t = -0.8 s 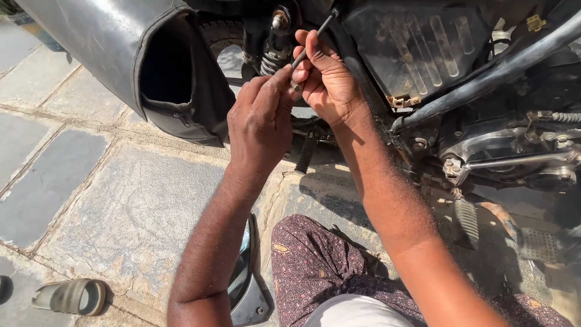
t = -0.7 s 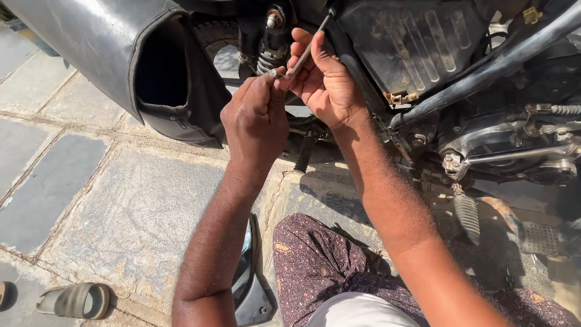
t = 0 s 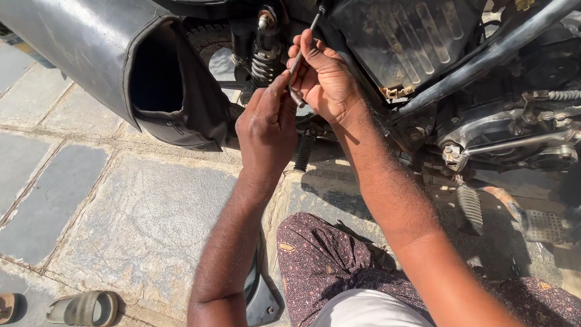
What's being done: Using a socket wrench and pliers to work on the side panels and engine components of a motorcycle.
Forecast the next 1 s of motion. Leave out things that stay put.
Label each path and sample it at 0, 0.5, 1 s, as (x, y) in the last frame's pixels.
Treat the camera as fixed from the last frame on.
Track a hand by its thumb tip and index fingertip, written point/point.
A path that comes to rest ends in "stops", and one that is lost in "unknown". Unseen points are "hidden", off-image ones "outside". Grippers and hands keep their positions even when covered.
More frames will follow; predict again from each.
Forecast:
left hand: (292, 93)/(286, 70) (288, 81)/(278, 71) (299, 92)/(286, 75)
right hand: (312, 33)/(301, 46) (319, 27)/(306, 36) (311, 37)/(293, 32)

